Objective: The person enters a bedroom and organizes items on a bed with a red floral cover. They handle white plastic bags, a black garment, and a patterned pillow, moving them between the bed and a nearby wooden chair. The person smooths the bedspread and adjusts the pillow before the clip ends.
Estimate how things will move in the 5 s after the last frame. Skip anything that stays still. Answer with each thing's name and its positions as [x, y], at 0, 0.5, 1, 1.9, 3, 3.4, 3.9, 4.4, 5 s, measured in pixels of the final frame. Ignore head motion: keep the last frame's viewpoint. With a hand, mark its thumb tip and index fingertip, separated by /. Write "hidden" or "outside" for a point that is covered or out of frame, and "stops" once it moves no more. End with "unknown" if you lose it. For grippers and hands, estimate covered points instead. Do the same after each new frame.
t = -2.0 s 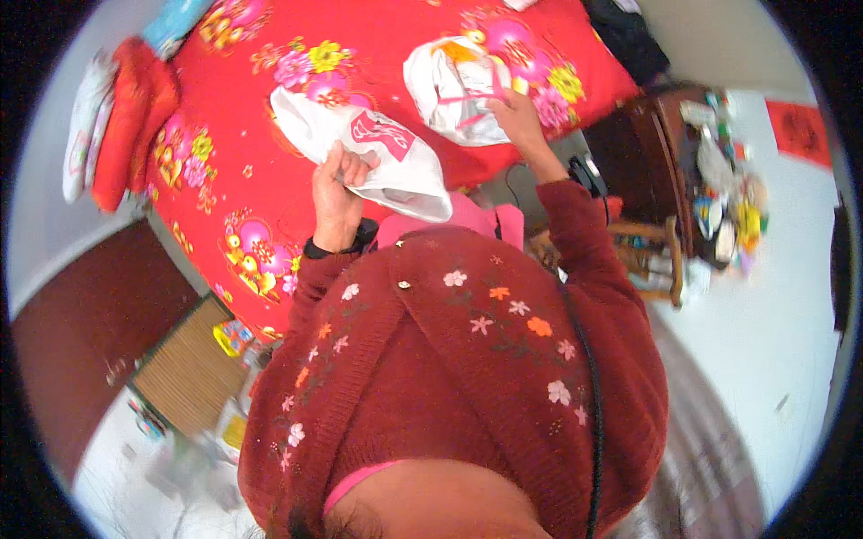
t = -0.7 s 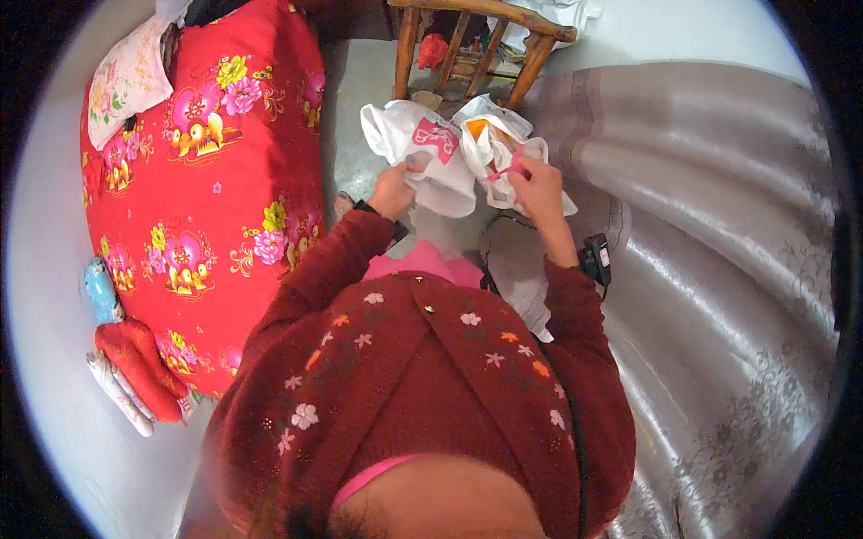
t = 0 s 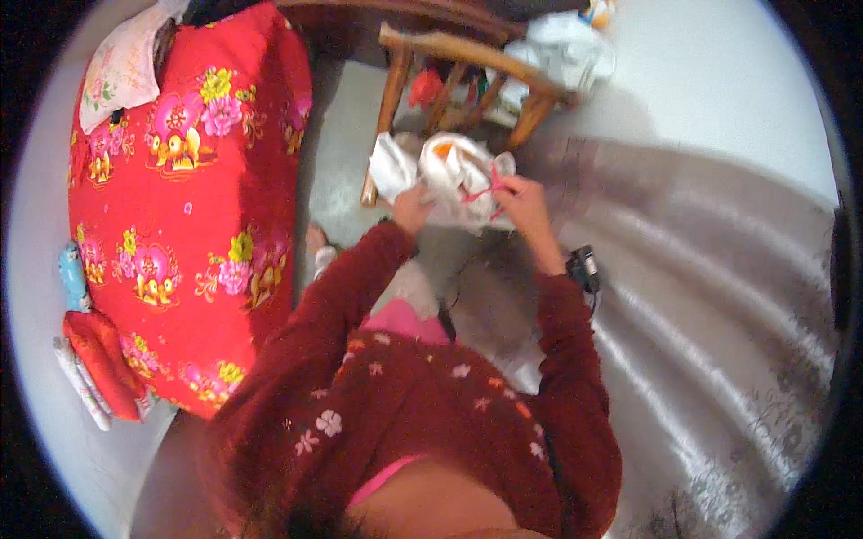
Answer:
white plastic bag with pink logo: [407, 178] [418, 181] [415, 171] [420, 197] [368, 238] [374, 239] [342, 238] [265, 241] [412, 212]
filled white bag with pink handles: [461, 175] [453, 163] [443, 159] stops
left hand: [433, 205]/[427, 192] [440, 191]/[436, 180] [387, 209]/[390, 202] [235, 258]/[244, 256] [260, 298]/[268, 300] [279, 315]/[284, 317] [278, 299]/[282, 296] [288, 259]/[278, 225] [366, 170]/[371, 163]
right hand: [497, 192]/[495, 188] [482, 164]/[483, 158] [421, 184]/[426, 164] [434, 179]/[439, 180] [409, 277]/[413, 271] [374, 276]/[377, 271] [346, 255]/[351, 252] [284, 290]/[284, 298] [425, 247]/[404, 252]

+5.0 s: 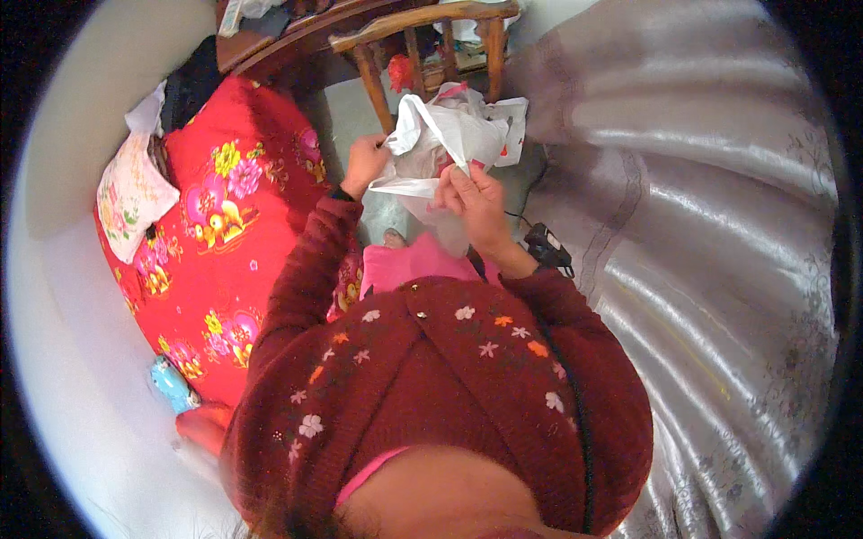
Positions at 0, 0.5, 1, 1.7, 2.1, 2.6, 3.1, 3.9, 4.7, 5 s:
white plastic bag with pink logo: [434, 155] [461, 99] [447, 100] stops
pale lilac bra: [147, 110] [147, 110] [147, 110] [147, 110] [147, 110] [147, 110] [147, 110] [149, 119] [166, 187] [134, 214]
left hand: [385, 150]/[387, 144] [397, 132]/[396, 130] [388, 238]/[390, 239] [347, 273]/[351, 269] [312, 315]/[315, 314] [298, 324]/[303, 320] [285, 279]/[291, 276] [224, 254]/[229, 250] [161, 189]/[164, 183] [142, 231]/[147, 224]
right hand: [454, 171]/[441, 184] [477, 105]/[478, 99] [446, 138]/[442, 107] [493, 173]/[499, 173] [405, 211]/[407, 213] [247, 203]/[246, 199] [230, 157]/[216, 154] [155, 112]/[149, 104] [170, 173]/[179, 179] [128, 196]/[125, 197]

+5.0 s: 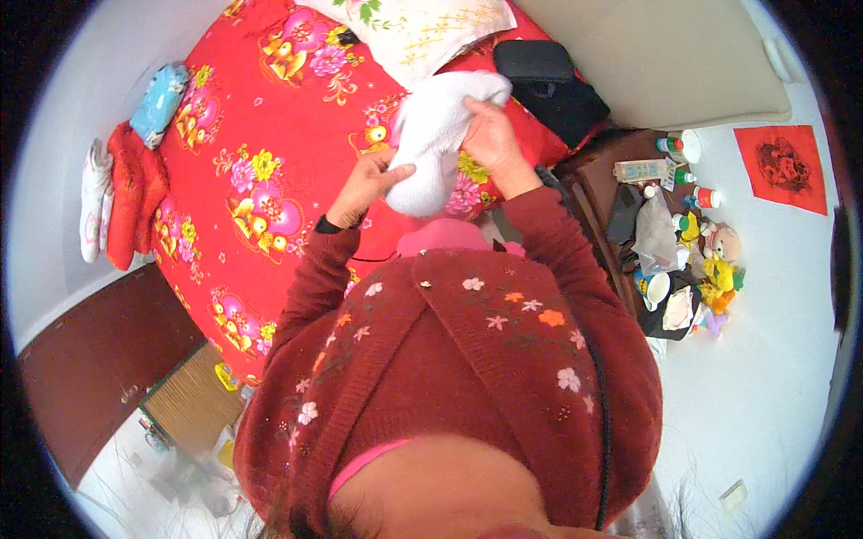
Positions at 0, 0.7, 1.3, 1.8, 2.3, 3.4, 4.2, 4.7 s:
pale lilac bra: [434, 139] [372, 153] [433, 190] [422, 205] [543, 264] [703, 271] stops
left hand: [416, 169]/[420, 160] [354, 182]/[355, 140] [368, 192]/[359, 158] [388, 223]/[404, 186] [487, 233]/[501, 230] [506, 201]/[508, 207] [439, 214]/[445, 219] [342, 267]/[349, 269]
right hand: [457, 114]/[448, 94] [414, 174]/[408, 144] [436, 189]/[445, 163] [437, 234]/[433, 205] [547, 322]/[557, 293] [703, 282]/[699, 278] [586, 212]/[574, 201] [539, 81]/[545, 92]

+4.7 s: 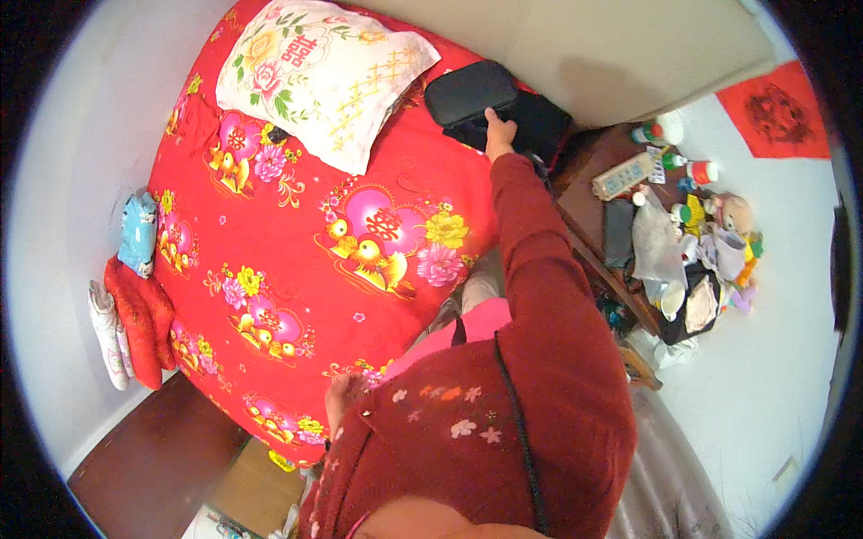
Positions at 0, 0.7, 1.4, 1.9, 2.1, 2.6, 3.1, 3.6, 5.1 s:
black zippered case: [471, 93] [455, 223] [735, 315] [721, 254] [720, 250] [724, 271] [724, 266] [724, 266] hidden
left hand: [344, 377]/[352, 375] [354, 320]/[361, 321] [418, 295]/[424, 297] [448, 320]/[455, 321] [437, 324]/[445, 325] [342, 324]/[349, 325] [238, 318]/[244, 316] [259, 338]/[267, 339] [295, 108]/[302, 123]
right hand: [486, 110]/[498, 118] [484, 221]/[478, 199] [719, 330]/[726, 326] [696, 269]/[708, 267] [696, 269]/[707, 266] [720, 265]/[718, 254] [393, 137]/[387, 129] [275, 144]/[276, 139] [342, 30]/[360, 20]

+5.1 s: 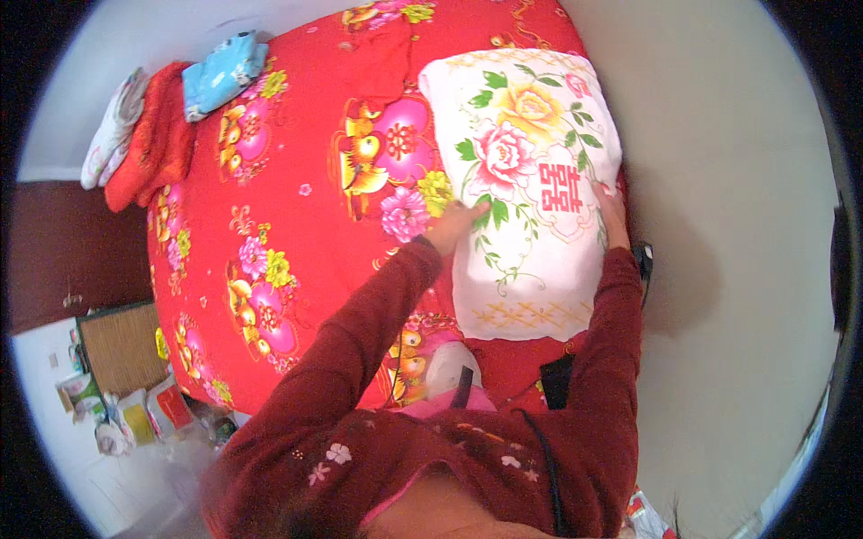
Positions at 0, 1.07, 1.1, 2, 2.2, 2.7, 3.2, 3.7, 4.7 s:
pillow with pale pink rose-print cover: [526, 189] [522, 186] [525, 192] [397, 223] [346, 272] [353, 285] stops
green and pink floral pillow: hidden hidden hidden [566, 200] [566, 200] [516, 208] [513, 188] [495, 205] [448, 177]
left hand: [487, 207]/[471, 210] [450, 226]/[453, 212] [460, 228]/[461, 211] [279, 277]/[295, 265] [272, 330]/[283, 324] [314, 322]/[304, 316] [348, 330]/[316, 309] [363, 322]/[328, 298] [350, 353]/[335, 334]
right hand: [594, 184]/[610, 185] [606, 195]/[617, 179] [609, 198]/[618, 183] [467, 215]/[466, 196] [412, 252]/[416, 240] [577, 220]/[582, 218] [589, 243]/[593, 214] [590, 240]/[596, 209] [477, 87]/[453, 81]

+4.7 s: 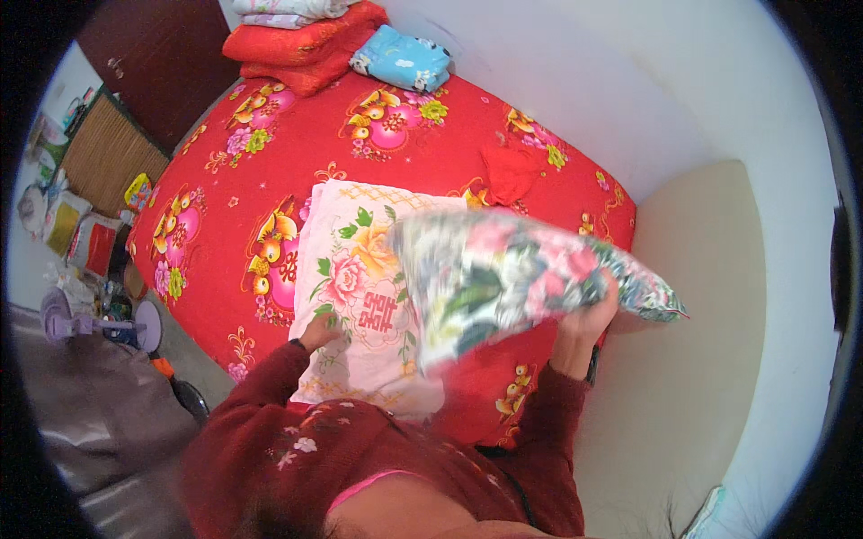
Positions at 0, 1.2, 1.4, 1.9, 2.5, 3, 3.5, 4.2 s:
pillow with pale pink rose-print cover: [367, 296] [372, 293] [380, 288] [528, 334] [520, 350] [541, 334] stops
green and pink floral pillow: [519, 276] [430, 73] stops
small red cloth: [510, 172] [510, 172] [510, 172] [510, 172] [510, 172] [510, 172] [510, 172] [464, 254]
left hand: [341, 337]/[333, 315] [318, 297]/[317, 298] [329, 297]/[336, 303] [490, 341]/[493, 332] [465, 371]/[466, 367] [416, 277]/[411, 272] [373, 251]/[357, 238] [373, 253]/[357, 239]
right hand: [605, 270]/[599, 260] [412, 309]/[431, 305] [402, 304]/[418, 291] [582, 371]/[586, 363] [516, 416]/[530, 420] [611, 368]/[619, 360] [509, 217]/[526, 210] [465, 296]/[465, 292]

